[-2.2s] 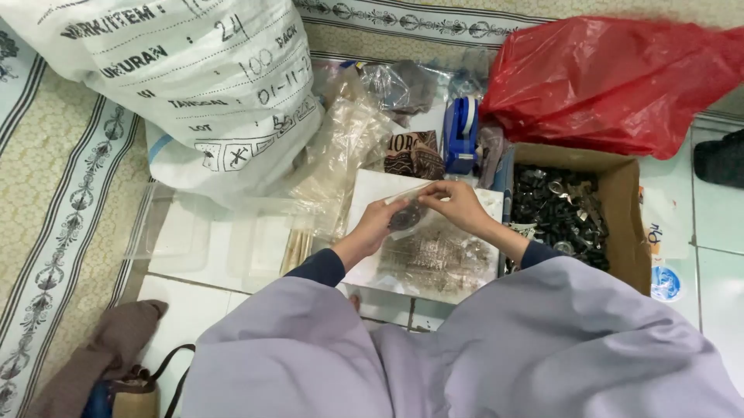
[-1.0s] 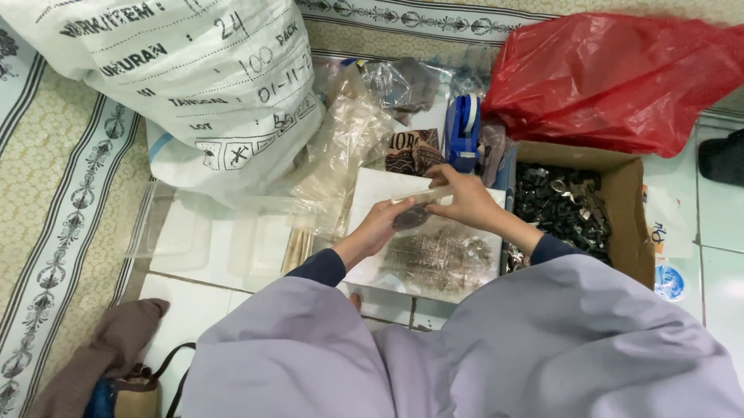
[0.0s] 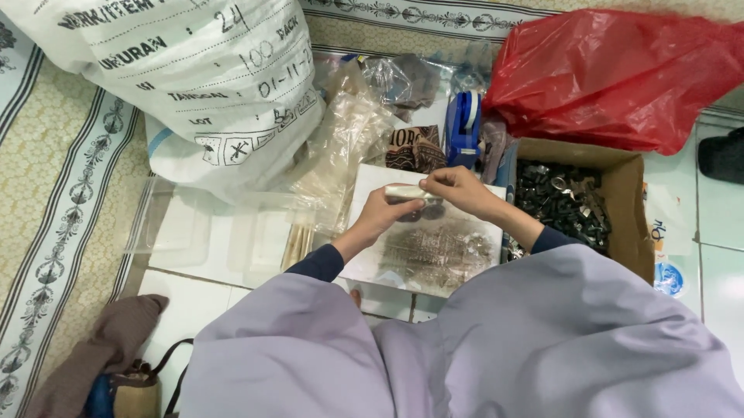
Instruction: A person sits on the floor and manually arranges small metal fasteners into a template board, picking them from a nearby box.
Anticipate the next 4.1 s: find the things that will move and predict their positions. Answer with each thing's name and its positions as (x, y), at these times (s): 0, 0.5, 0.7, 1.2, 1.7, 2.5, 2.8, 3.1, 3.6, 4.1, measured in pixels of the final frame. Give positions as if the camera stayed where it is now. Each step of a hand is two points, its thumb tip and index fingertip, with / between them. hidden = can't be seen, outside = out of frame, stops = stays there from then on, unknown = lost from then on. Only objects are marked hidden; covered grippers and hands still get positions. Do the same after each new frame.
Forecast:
small clear packet with cream rolled edge: (414, 197) (410, 194) (404, 191) (348, 200) (283, 232) (296, 241) hidden hidden hidden hidden
left hand: (431, 205)/(420, 190) (418, 193)/(415, 189) (406, 188)/(404, 185) (338, 207)/(338, 203) (278, 244)/(275, 243) (299, 248)/(286, 247) (320, 266)/(291, 239) (323, 263)/(299, 249) (321, 258)/(290, 241) (321, 259)/(296, 241)
right hand: (424, 183)/(421, 195) (419, 189)/(414, 191) (413, 198)/(404, 182) (363, 201)/(357, 195) (293, 216)/(289, 213) (304, 233)/(302, 233) (316, 238)/(294, 227) (319, 235)/(302, 222) (312, 228)/(294, 216) (319, 241)/(300, 228)

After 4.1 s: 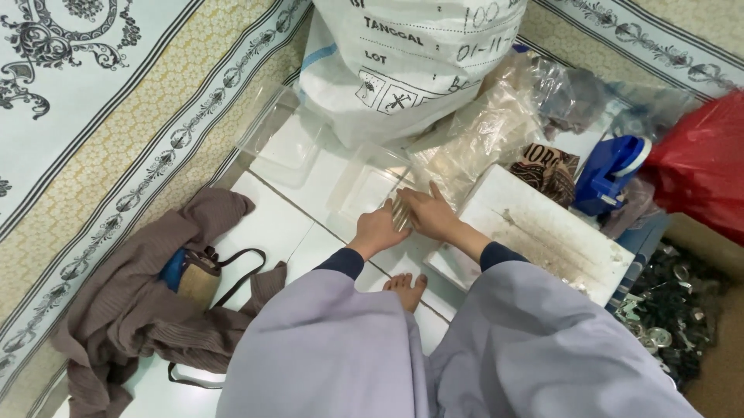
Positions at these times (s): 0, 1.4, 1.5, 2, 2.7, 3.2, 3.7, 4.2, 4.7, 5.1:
brown patterned batik cloth: (545, 175) (544, 163) (552, 165) (585, 229) (595, 259) (581, 263) (566, 245) (562, 252) (562, 261) (587, 264)
left hand: (410, 232)/(389, 203) (552, 188)/(551, 171) (563, 185)/(561, 165) (586, 233)/(559, 252) (582, 270)/(585, 267) (585, 254)/(579, 256) (555, 207)/(549, 212) (551, 222)/(574, 228) (555, 250)/(572, 236) (600, 276)/(605, 256)
right hand: (411, 213)/(398, 193) (548, 184)/(547, 183) (557, 179)/(557, 176) (600, 213)/(592, 230) (626, 250)/(604, 241) (605, 251)/(618, 221) (733, 241)/(634, 221) outside/(675, 223) outside/(650, 220) (726, 262)/(622, 225)

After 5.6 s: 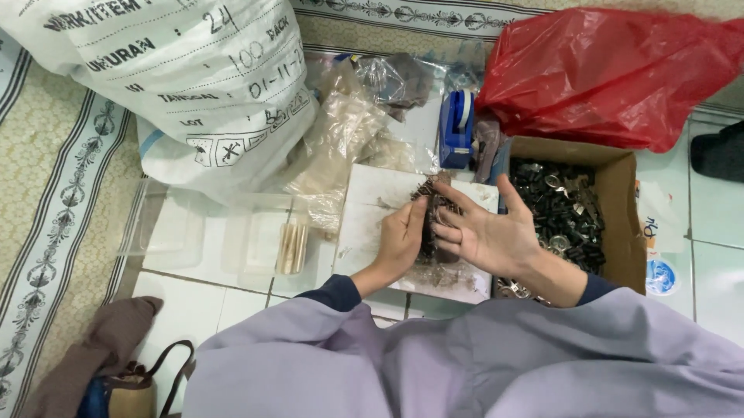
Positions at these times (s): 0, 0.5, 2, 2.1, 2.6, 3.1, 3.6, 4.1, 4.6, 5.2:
left hand: (419, 201)/(425, 232) (434, 212)/(449, 205) (443, 212)/(446, 198) (442, 212)/(444, 203) (423, 209)/(435, 206) (438, 209)/(450, 204) (429, 221)/(438, 214) (426, 202)/(435, 198) (426, 201)/(433, 191) (417, 201)/(430, 200)
right hand: (506, 178)/(438, 185) (519, 172)/(446, 177) (514, 172)/(448, 177) (510, 176)/(447, 181) (507, 176)/(447, 181) (509, 183)/(450, 189) (509, 177)/(449, 184) (517, 175)/(447, 181) (506, 179)/(436, 187) (521, 174)/(448, 180)

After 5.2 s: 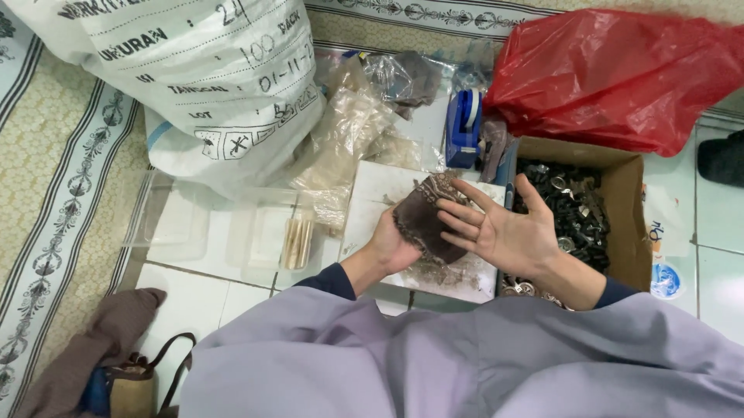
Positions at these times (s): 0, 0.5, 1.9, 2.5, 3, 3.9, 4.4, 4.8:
brown patterned batik cloth: (427, 217) (434, 217) (438, 213) (435, 216) (440, 211) (442, 228) (435, 223) (444, 228)
left hand: (422, 201)/(435, 200) (432, 201)/(442, 201) (434, 201)/(441, 201) (411, 198)/(429, 204) (433, 199)/(447, 202) (440, 211)/(449, 211) (416, 198)/(440, 201) (444, 209)/(453, 214)
right hand: (528, 175)/(454, 180) (513, 183)/(446, 189) (497, 190)/(434, 206) (501, 188)/(438, 209) (491, 191)/(432, 210) (511, 178)/(457, 175) (525, 164)/(474, 166) (445, 220)/(439, 203)

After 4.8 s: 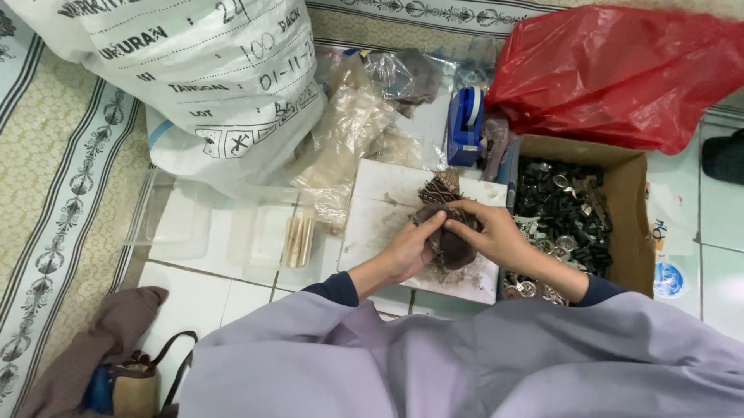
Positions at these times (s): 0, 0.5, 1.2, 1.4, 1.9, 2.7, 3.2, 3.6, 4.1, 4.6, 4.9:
brown patterned batik cloth: (445, 228) (448, 226) (449, 224) (448, 215) (463, 222) (500, 188) (462, 212) (473, 221) (465, 220) (475, 221) (491, 214)
left hand: (446, 208)/(455, 213) (449, 212)/(459, 215) (458, 232)/(460, 225) (437, 201)/(438, 197) (461, 208)/(454, 204) (376, 172)/(429, 153) (403, 190)/(448, 173) (402, 193)/(455, 180) (408, 198)/(447, 173) (432, 235)/(453, 179) (412, 216)/(436, 169)
right hand: (447, 219)/(441, 202) (462, 209)/(443, 223) (460, 222)/(458, 210) (477, 194)/(476, 186) (492, 195)/(468, 202) (498, 177)/(488, 178) (469, 199)/(459, 205) (481, 184)/(468, 207) (466, 203)/(464, 216) (478, 189)/(474, 225) (489, 190)/(477, 211)

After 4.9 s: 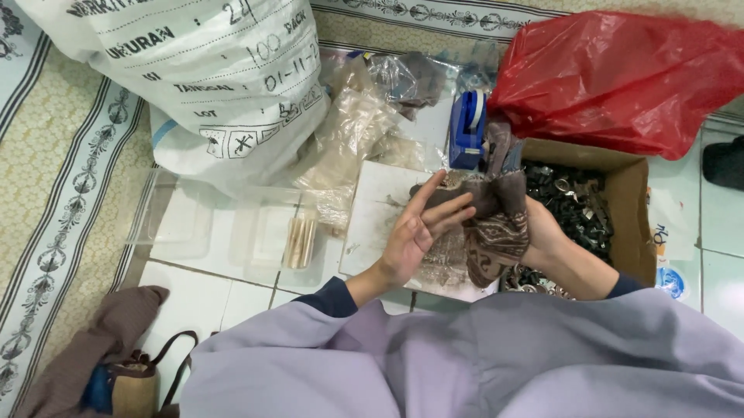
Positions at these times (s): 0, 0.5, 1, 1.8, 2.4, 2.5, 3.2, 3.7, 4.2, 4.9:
brown patterned batik cloth: (493, 219) (461, 219) (477, 228) (462, 221) (483, 222) (473, 227) (483, 225) (457, 212) (474, 219) (453, 210)
left hand: (414, 221)/(438, 173) (404, 192)/(429, 174) (404, 190)/(432, 176) (438, 230)/(430, 165) (407, 206)/(408, 156) (408, 206)/(408, 158) (412, 203)/(427, 166) (410, 203)/(472, 214) (406, 197)/(472, 221) (410, 201)/(468, 224)
right hand: (491, 195)/(479, 216) (471, 214)/(463, 220) (474, 198)/(473, 239) (467, 202)/(470, 237) (476, 203)/(470, 231) (473, 206)/(467, 235) (471, 199)/(474, 243) (462, 208)/(454, 210) (475, 197)/(462, 235) (470, 219)/(464, 227)

